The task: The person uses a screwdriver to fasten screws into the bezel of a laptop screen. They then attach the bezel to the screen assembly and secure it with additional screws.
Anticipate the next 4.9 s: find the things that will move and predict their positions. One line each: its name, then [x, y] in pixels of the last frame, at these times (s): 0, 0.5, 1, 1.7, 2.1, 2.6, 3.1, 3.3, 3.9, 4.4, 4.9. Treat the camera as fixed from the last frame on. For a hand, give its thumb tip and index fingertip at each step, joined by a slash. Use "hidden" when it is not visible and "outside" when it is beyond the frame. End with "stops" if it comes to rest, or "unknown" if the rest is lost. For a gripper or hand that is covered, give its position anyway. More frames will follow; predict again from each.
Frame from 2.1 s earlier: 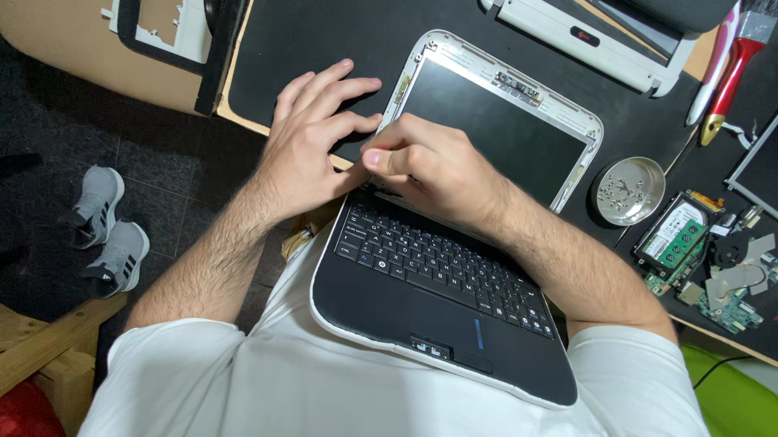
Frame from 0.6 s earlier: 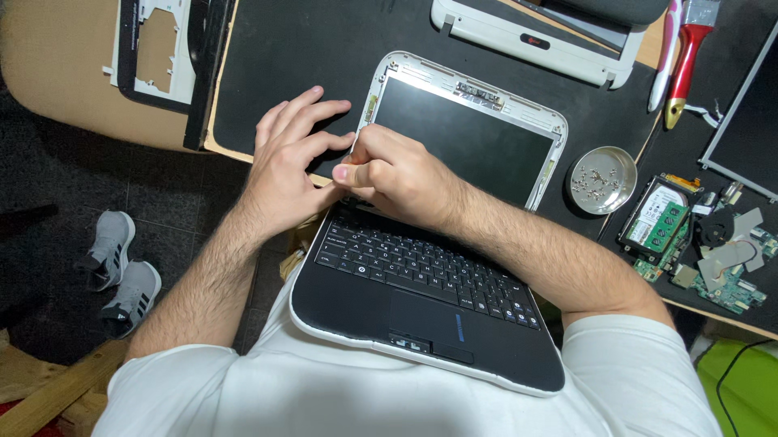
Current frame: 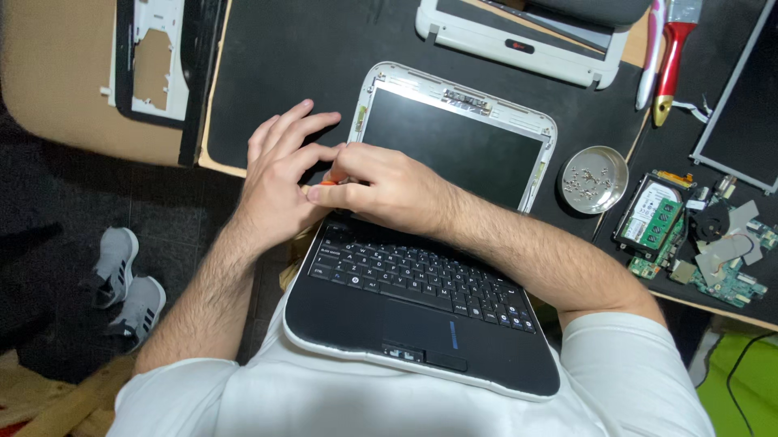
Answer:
orange-red screwdriver: [331, 180] [497, 196] [634, 247] [663, 231] [639, 204] [633, 202] [633, 200] [637, 201] [660, 197] [546, 109] [447, 60]
left hand: [343, 188]/[347, 156] [361, 151]/[352, 129] [390, 122]/[383, 84] [382, 117]/[377, 105] [380, 114]/[378, 105] [382, 114]/[378, 105] [380, 115]/[378, 105] [379, 115]/[377, 105] [378, 117]/[376, 106] [379, 107]/[383, 95] [380, 114]/[394, 98]
right hand: [336, 193]/[316, 190] [468, 208]/[489, 168] [609, 233]/[666, 236] [648, 222]/[692, 230] [619, 193]/[662, 201] [614, 192]/[657, 200] [616, 189]/[655, 196] [620, 192]/[660, 200] [647, 188]/[687, 195] [520, 116]/[571, 64] [441, 61]/[467, 2]

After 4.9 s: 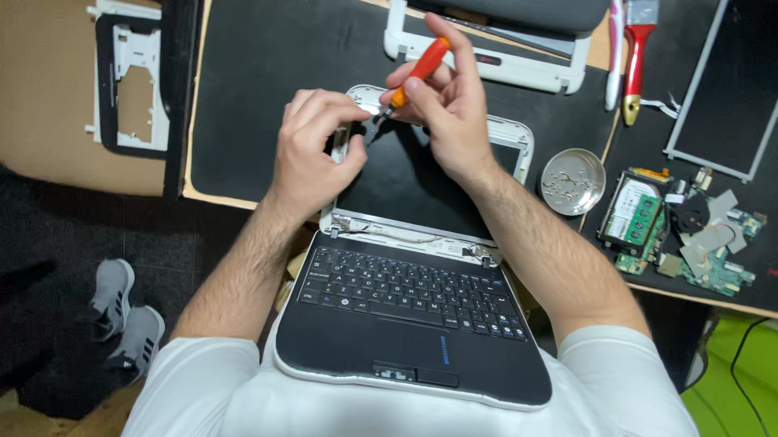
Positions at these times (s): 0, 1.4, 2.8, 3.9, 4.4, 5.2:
orange-red screwdriver: [415, 78] [407, 87] [367, 50] [356, 73] [346, 81] [335, 86]
left hand: [354, 134]/[365, 118] [366, 128]/[361, 134] [335, 130]/[344, 127] [332, 132]/[342, 121] [333, 131]/[343, 120] [330, 134]/[339, 128]
right hand: [408, 80]/[428, 22] [394, 95]/[416, 42] [360, 68]/[377, 8] [352, 91]/[355, 42] [351, 91]/[343, 48] [346, 92]/[323, 54]

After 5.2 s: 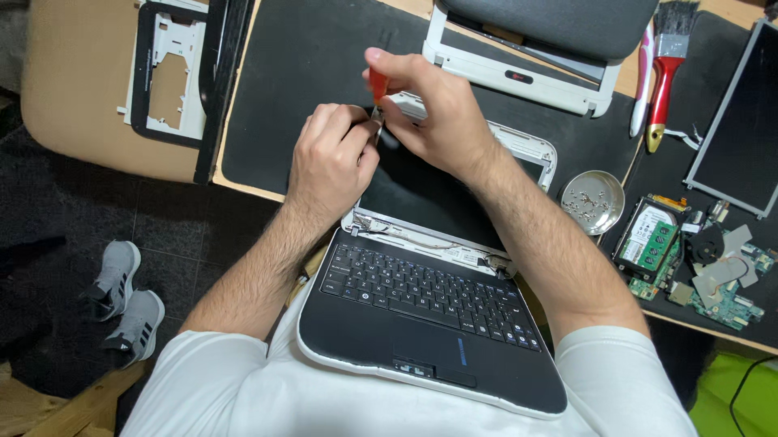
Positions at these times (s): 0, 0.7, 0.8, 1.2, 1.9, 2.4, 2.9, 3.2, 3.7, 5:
orange-red screwdriver: [378, 89] [384, 89] [380, 91] [378, 97] [379, 93] [382, 95] [381, 93] [485, 149] [660, 242] [651, 219]
left hand: [364, 134]/[374, 129] [363, 134]/[375, 123] [363, 134]/[374, 126] [369, 133]/[374, 125] [366, 134]/[374, 126] [366, 135]/[378, 124] [372, 132]/[383, 118] [375, 134]/[383, 117] [376, 128]/[393, 111] [386, 129]/[395, 107]
right hand: [386, 96]/[372, 58] [374, 96]/[383, 70] [384, 99]/[375, 71] [383, 101]/[374, 74] [378, 99]/[377, 75] [380, 95]/[386, 83] [376, 98]/[380, 79] [411, 136]/[430, 121] [638, 235]/[714, 252] [636, 215]/[686, 224]

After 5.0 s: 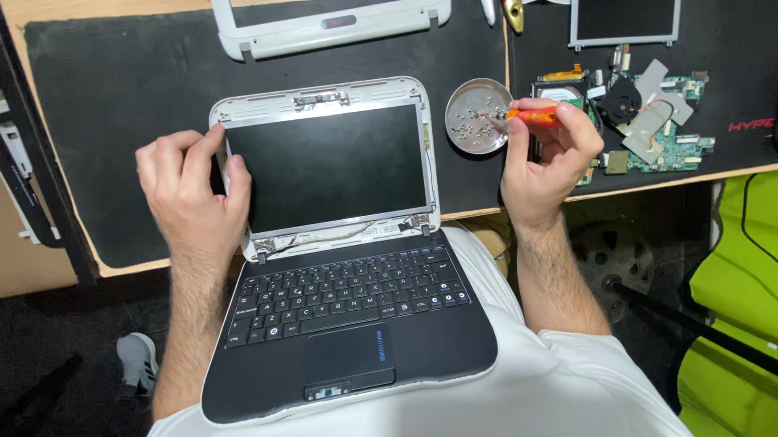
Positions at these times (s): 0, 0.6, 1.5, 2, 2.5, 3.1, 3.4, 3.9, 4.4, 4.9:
orange-red screwdriver: [530, 118] [560, 115] [558, 108] [477, 96] [448, 100] [443, 109] [436, 114] [435, 116] [432, 116] [484, 152]
left hand: [228, 155]/[221, 130] [227, 156]/[219, 131] [238, 152]/[226, 131] [401, 149]/[399, 132] [386, 135]/[387, 140] [381, 133]/[382, 138] [381, 133]/[380, 139] [380, 132]/[376, 140] [379, 131]/[378, 137] [395, 178]/[396, 169]
right hand: [519, 117]/[559, 110] [543, 112]/[606, 104] [537, 107]/[603, 91] [460, 98]/[522, 64] [430, 102]/[490, 68] [423, 116]/[493, 81] [413, 125]/[483, 86] [409, 132]/[479, 89] [411, 132]/[476, 88] [454, 169]/[533, 130]

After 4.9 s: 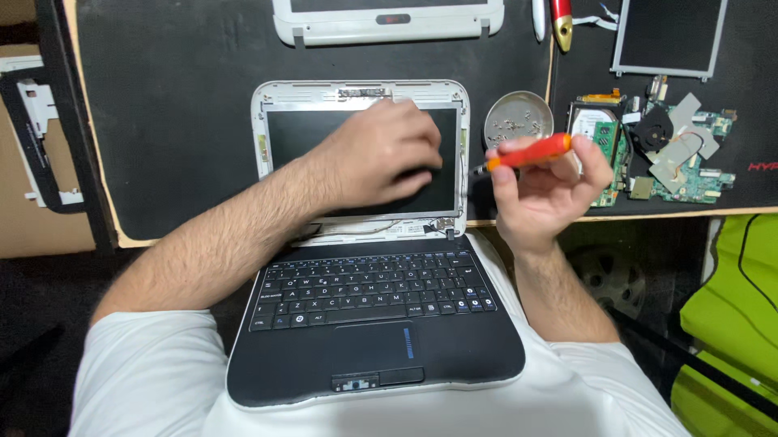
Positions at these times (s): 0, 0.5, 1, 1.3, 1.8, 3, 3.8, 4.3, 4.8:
orange-red screwdriver: [526, 155] [510, 185] [503, 190] [501, 198] [490, 211] [488, 208] [485, 212] [493, 210] [486, 211]
left hand: [430, 173]/[433, 163] [448, 208]/[450, 199] [447, 209]/[452, 201] [451, 209]/[450, 206] [443, 206]/[454, 204] [443, 210]/[447, 205] stops
right hand: [493, 170]/[581, 139] [483, 196]/[545, 171] [480, 198]/[534, 177] [481, 203]/[531, 189] [472, 218]/[504, 208] [474, 214]/[501, 205] [471, 212]/[492, 207] [483, 206]/[514, 202] [469, 214]/[499, 205]

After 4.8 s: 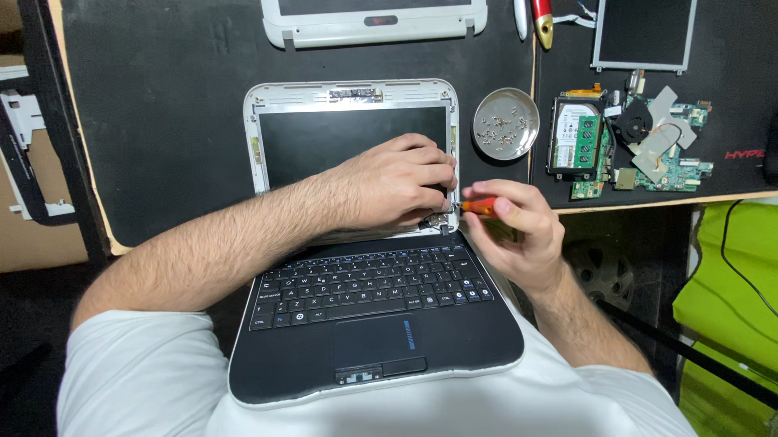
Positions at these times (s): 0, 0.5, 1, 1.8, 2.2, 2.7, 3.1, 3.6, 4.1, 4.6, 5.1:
orange-red screwdriver: [478, 206] [480, 211] [481, 207] [497, 197] [467, 179] [210, 92] [236, 117] stops
black laptop screen bezel: [29, 152] [29, 152] [29, 152] [29, 152] [29, 152] [29, 152] [29, 152] [29, 152] [29, 152] [5, 188] outside
left hand: [438, 209]/[434, 204] [437, 208]/[435, 205] [435, 210]/[433, 206] [452, 198]/[442, 179] [429, 176]/[409, 171] [206, 139]/[203, 160] [244, 168]/[223, 164] [155, 269]/[189, 263] [131, 198]/[123, 189] [128, 209]/[94, 203] [121, 236]/[70, 209]
right hand: [462, 211]/[490, 201] [469, 214]/[492, 208] [467, 208]/[496, 200] [478, 200]/[535, 198] [464, 196]/[511, 177] [474, 171]/[477, 167] [467, 180]/[468, 182] [475, 161]/[481, 162] [454, 163]/[464, 162] [454, 166]/[465, 168] [461, 174]/[466, 174]

